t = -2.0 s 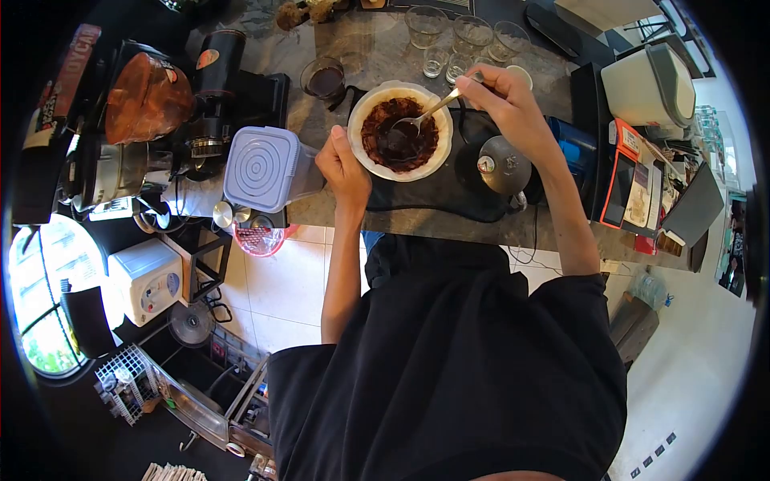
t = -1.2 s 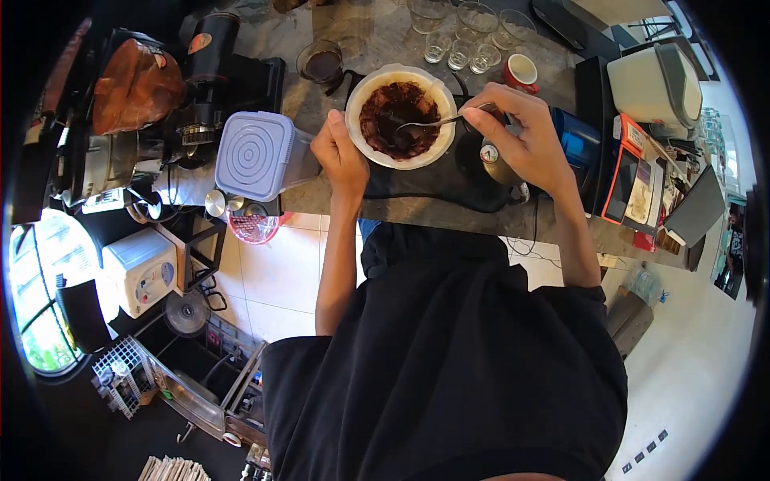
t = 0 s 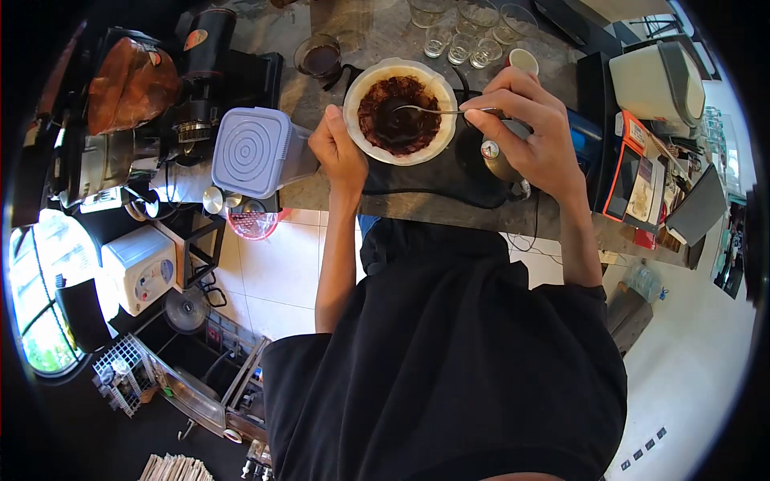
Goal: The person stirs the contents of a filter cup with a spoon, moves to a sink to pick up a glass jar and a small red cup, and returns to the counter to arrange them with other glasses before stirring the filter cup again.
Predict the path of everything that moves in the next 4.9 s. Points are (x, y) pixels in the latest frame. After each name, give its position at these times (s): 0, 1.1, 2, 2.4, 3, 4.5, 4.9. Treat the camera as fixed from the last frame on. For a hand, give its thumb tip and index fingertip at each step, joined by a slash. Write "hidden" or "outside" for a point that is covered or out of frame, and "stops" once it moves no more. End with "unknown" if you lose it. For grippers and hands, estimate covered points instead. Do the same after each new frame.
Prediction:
metal spoon: (440, 112) (435, 127) (430, 110) (433, 95) (433, 95) (431, 82) (444, 75)
right hand: (473, 122)/(476, 112) (460, 125)/(467, 120) (441, 108)/(455, 109) (437, 95)/(452, 96) (434, 98)/(448, 95) (438, 71)/(456, 80) (479, 53)/(484, 71)

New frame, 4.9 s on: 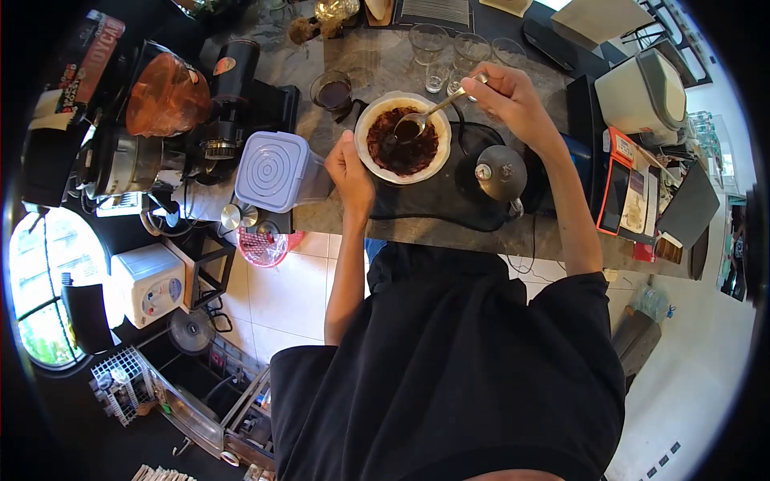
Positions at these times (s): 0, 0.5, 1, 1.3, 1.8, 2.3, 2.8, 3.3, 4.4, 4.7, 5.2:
metal spoon: (438, 106) (444, 116) (427, 118) (429, 98) (449, 108) (429, 174) (432, 160) (420, 143) (440, 120) stops
white filter cup with coffee grounds: (402, 137) (403, 138) (404, 130) (401, 120) (401, 126) (407, 135) stops
left hand: (343, 134)/(369, 148) (343, 131)/(370, 146) (340, 122)/(367, 143) (335, 113)/(363, 134) (332, 119)/(362, 142) (339, 127)/(370, 144) stops
right hand: (466, 84)/(472, 100) (460, 112)/(467, 110) (425, 98)/(438, 99) (436, 73)/(452, 87) (474, 96)/(488, 96) (448, 177)/(466, 169) (450, 159)/(469, 156) (434, 144)/(442, 136) (456, 96)/(465, 115) (468, 84)/(473, 105) (438, 108)/(455, 114)

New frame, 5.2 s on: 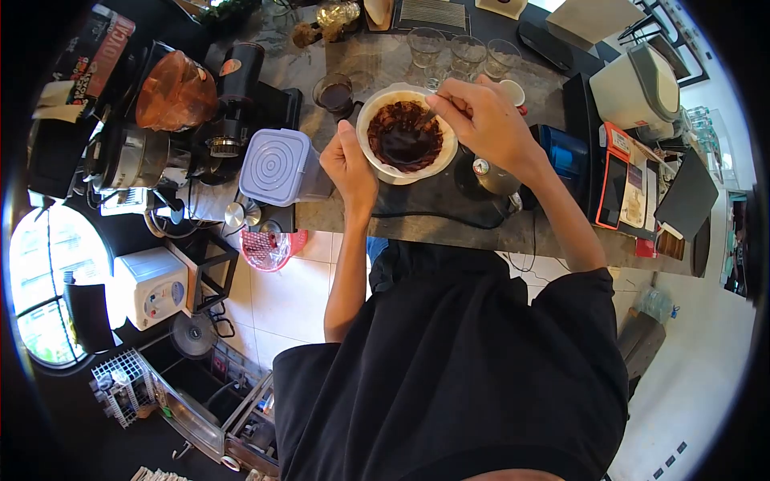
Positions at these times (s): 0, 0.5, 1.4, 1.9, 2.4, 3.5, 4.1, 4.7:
metal spoon: (433, 111) (428, 110) (425, 93) (425, 116) (428, 93) (431, 113) (423, 114) (421, 105)
right hand: (434, 101)/(450, 107) (454, 74)/(465, 97) (445, 91)/(455, 85) (430, 112)/(443, 107) (428, 79)/(452, 77) (422, 100)/(441, 101) (448, 75)/(458, 95) (427, 97)/(439, 88)

